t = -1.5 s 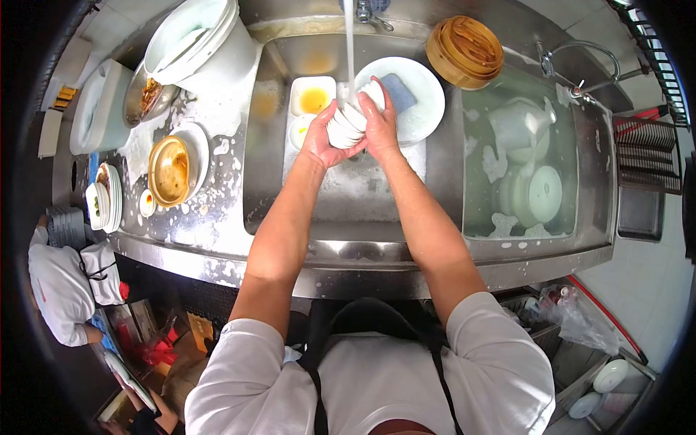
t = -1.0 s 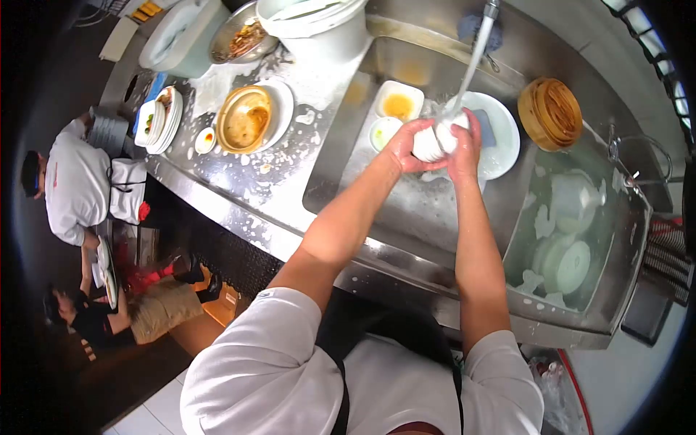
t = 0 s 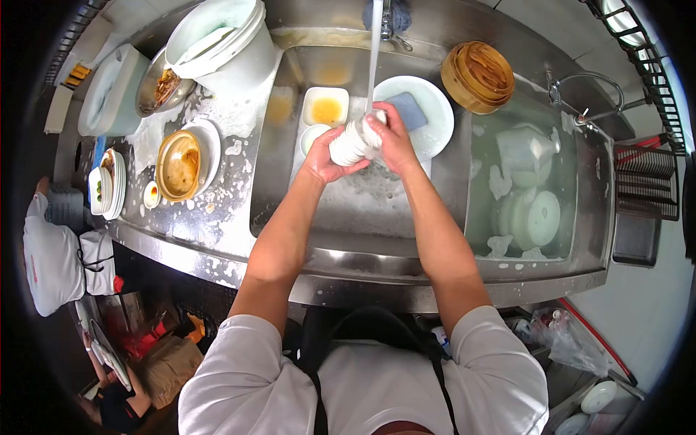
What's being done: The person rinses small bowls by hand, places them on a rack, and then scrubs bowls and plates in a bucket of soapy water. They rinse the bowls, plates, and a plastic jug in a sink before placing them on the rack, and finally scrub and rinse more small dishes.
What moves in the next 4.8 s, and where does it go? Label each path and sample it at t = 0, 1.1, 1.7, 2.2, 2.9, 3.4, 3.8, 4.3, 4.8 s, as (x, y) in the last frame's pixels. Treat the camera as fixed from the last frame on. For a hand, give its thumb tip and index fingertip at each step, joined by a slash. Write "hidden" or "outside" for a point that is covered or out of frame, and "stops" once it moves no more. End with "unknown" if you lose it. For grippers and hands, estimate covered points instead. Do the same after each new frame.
stack of small white bowls: (357, 140) (398, 143) hidden hidden hidden hidden hidden hidden hidden
white rectangular plate: (209, 47) (209, 47) (209, 47) (209, 47) (213, 42) (236, 2) outside (236, 1) outside
left hand: (340, 125)/(357, 127) (366, 114)/(377, 112) (342, 146)/(343, 148) (329, 167)/(330, 163) (195, 56)/(187, 36) (208, 2)/outside (203, 10)/outside (203, 9)/outside (212, 55)/(210, 51)
right hand: (371, 117)/(370, 108) (429, 138)/(408, 123) unknown

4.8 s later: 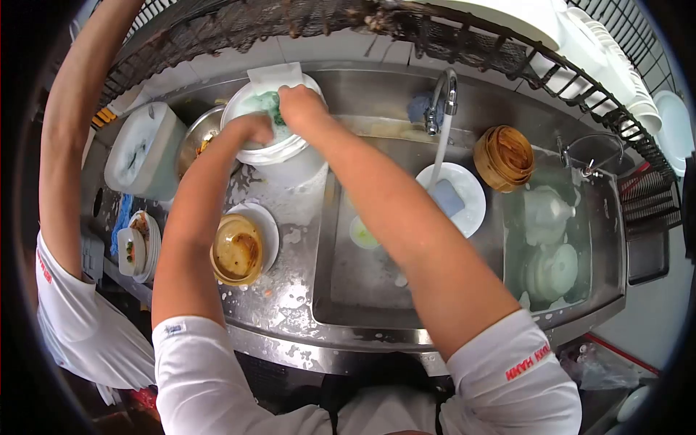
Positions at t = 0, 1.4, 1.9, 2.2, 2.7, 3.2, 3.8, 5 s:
bunch of white soup spoons: hidden (262, 138) (270, 122) (275, 114) (264, 113) (392, 165) (523, 245) (668, 113)
left hand: (268, 140)/(263, 134) (294, 119)/(292, 108) (300, 52)/(299, 33) outside (272, 54)/(289, 22) (292, 112)/(294, 109) (285, 115)/(284, 133) (287, 110)/(288, 128)
right hand: (287, 103)/(288, 97) (288, 89)/(296, 78) (279, 135)/(277, 97) (282, 133)/(279, 102) (273, 121)/(261, 108) (398, 146)/(384, 140) (513, 245)/(521, 245) (664, 122)/(672, 142)

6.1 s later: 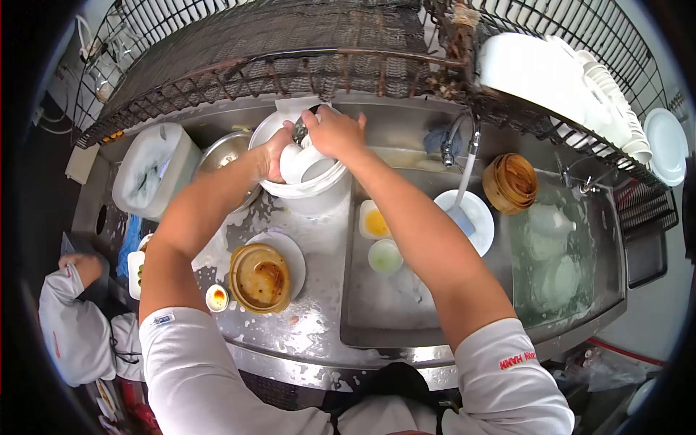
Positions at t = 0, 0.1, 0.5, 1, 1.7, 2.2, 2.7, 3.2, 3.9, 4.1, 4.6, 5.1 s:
stack of small white sauce dishes: (304, 162) (303, 160) (302, 144) (294, 135) (286, 128) (288, 133) (293, 140) (279, 132) (277, 136) (284, 135) (360, 199) (450, 243)
left hand: (294, 120)/(328, 154) (283, 124)/(320, 150) (285, 112)/(314, 125) (271, 110)/(298, 111) (265, 106)/(288, 100) (263, 107)/(288, 99) (278, 124)/(296, 107) (263, 120)/(285, 111) (265, 118)/(280, 111) (267, 112)/(286, 107) (341, 178)/(363, 176) (444, 235)/(448, 231)
right hand: (306, 120)/(322, 117) (305, 121)/(322, 112) (296, 108)/(310, 104) (281, 128)/(290, 108) (288, 106)/(293, 96) (283, 108)/(281, 102) (282, 101)/(281, 111) (266, 146)/(273, 112) (295, 148)/(266, 123) (286, 128)/(274, 104) (367, 165)/(355, 161) (450, 236)/(449, 223)

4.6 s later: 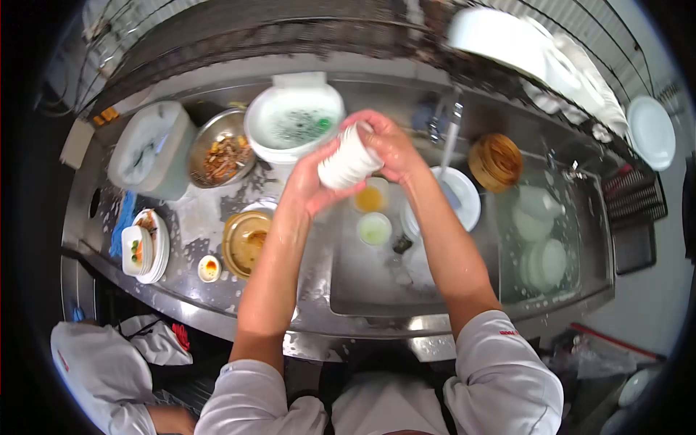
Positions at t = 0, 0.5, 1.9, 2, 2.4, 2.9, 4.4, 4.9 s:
stack of small white sauce dishes: (349, 159) (435, 214) (432, 212) (431, 214) (424, 219) (425, 221) (434, 212) (436, 206)
left hand: (332, 139)/(353, 140) (429, 205)/(434, 201) (423, 198)/(429, 201) (424, 198)/(429, 201) (421, 203)/(425, 207) (418, 205)/(422, 209) (427, 199)/(433, 199) (426, 193)/(434, 196)
right hand: (356, 128)/(345, 125) (436, 205)/(435, 195) (441, 205)/(441, 191) (436, 206)/(438, 190) (434, 209)/(431, 194) (436, 209)/(432, 198) (441, 198)/(437, 191) (445, 194)/(445, 185)

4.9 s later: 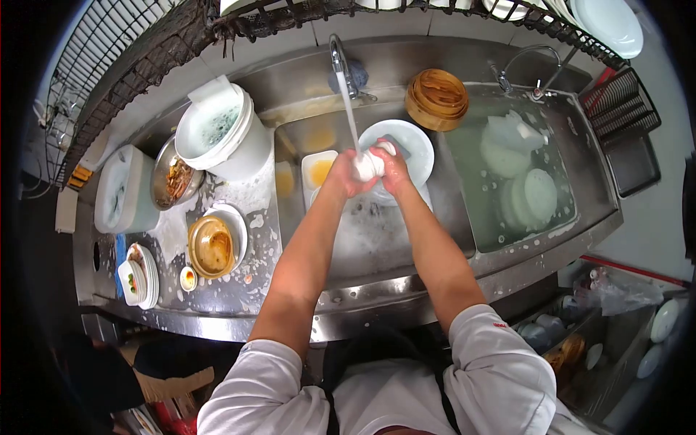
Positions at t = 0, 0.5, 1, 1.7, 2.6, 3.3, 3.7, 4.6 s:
stack of small white sauce dishes: (372, 162) (367, 171) (410, 193) outside hidden hidden hidden hidden
stack of square white dishes: (130, 282) (130, 282) (130, 282) (130, 282) (130, 282) (130, 275) (122, 245) (201, 206)
left hand: (356, 152)/(368, 153) (354, 159)/(365, 160) (391, 169)/(399, 174) (347, 234)/(346, 226) (141, 287)/(147, 282) (135, 282)/(135, 278) (118, 265)/(115, 260) (167, 237)/(158, 225)
right hand: (374, 147)/(378, 139) (372, 153)/(375, 144) (421, 182)/(404, 175) outside (615, 36)/(611, 33) (307, 189)/(308, 192) (121, 256)/(112, 250) (192, 208)/(198, 192)

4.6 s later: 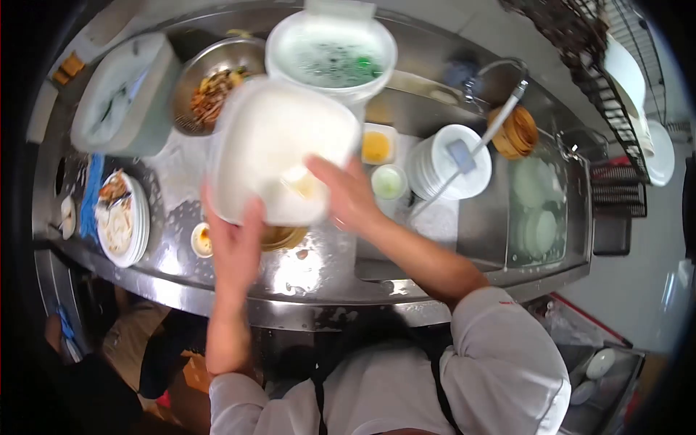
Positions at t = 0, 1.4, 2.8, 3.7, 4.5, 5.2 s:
stack of square white dishes: (283, 152) (384, 141) stops
tan clay pot: (281, 236) (281, 236) (281, 236) (304, 243) (229, 275) (176, 185)
round white plate: (287, 186) (287, 186) (287, 186) (287, 186) (287, 186) (273, 197)
white paper napkin: hidden hidden hidden (290, 181) (280, 193) (231, 89)
left hand: (252, 199)/(224, 169) (413, 250)/(402, 231) (320, 305)/(304, 298) (310, 288)/(318, 277) (231, 314)/(235, 309) (186, 220)/(183, 211)
right hand: (312, 162)/(310, 138) (497, 149)/(485, 152) (391, 207)/(396, 211) (400, 206)/(398, 206) (274, 226)/(253, 194) (272, 154)/(296, 129)

